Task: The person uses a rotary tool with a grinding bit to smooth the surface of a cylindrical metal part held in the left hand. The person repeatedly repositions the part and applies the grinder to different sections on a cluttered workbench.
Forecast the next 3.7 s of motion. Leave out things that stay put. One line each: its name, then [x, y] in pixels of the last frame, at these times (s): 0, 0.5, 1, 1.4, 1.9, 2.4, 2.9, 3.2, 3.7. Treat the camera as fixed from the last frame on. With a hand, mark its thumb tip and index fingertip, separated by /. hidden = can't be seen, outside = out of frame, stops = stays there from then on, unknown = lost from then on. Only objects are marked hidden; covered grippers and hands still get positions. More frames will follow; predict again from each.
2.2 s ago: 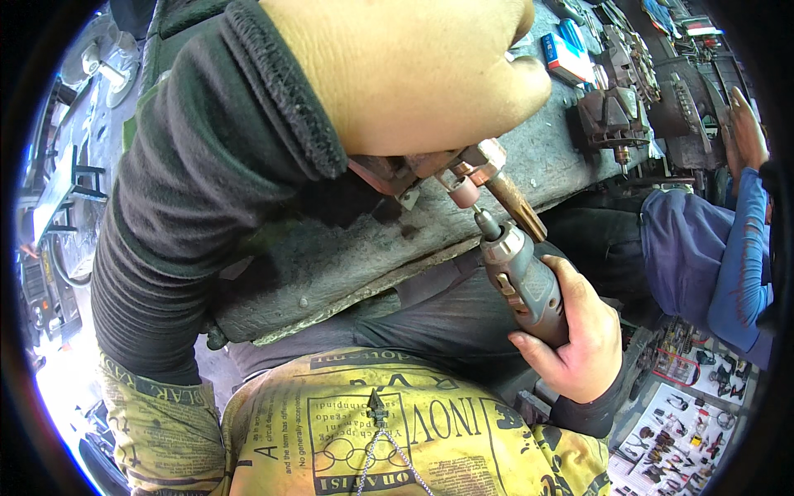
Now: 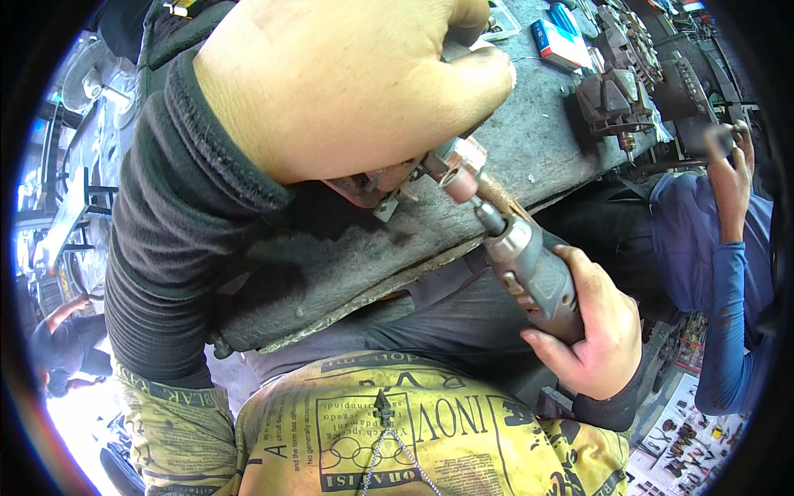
gray rotary tool with grinding bit: [533, 275] [523, 277] [561, 286] [615, 275] [605, 276] [601, 271] [600, 273] [590, 279] [579, 282]
metal alternator rotor with shaft: hidden hidden [399, 155] [423, 136] [406, 119] [409, 118] [408, 120] [407, 121] [420, 116]
right hand: [532, 337]/[556, 250] [517, 331]/[545, 247] [539, 361]/[569, 270] [645, 308]/[593, 233] [629, 315]/[576, 237] [627, 312]/[567, 231] [626, 304]/[573, 233] [601, 329]/[561, 233] [607, 330]/[546, 249]

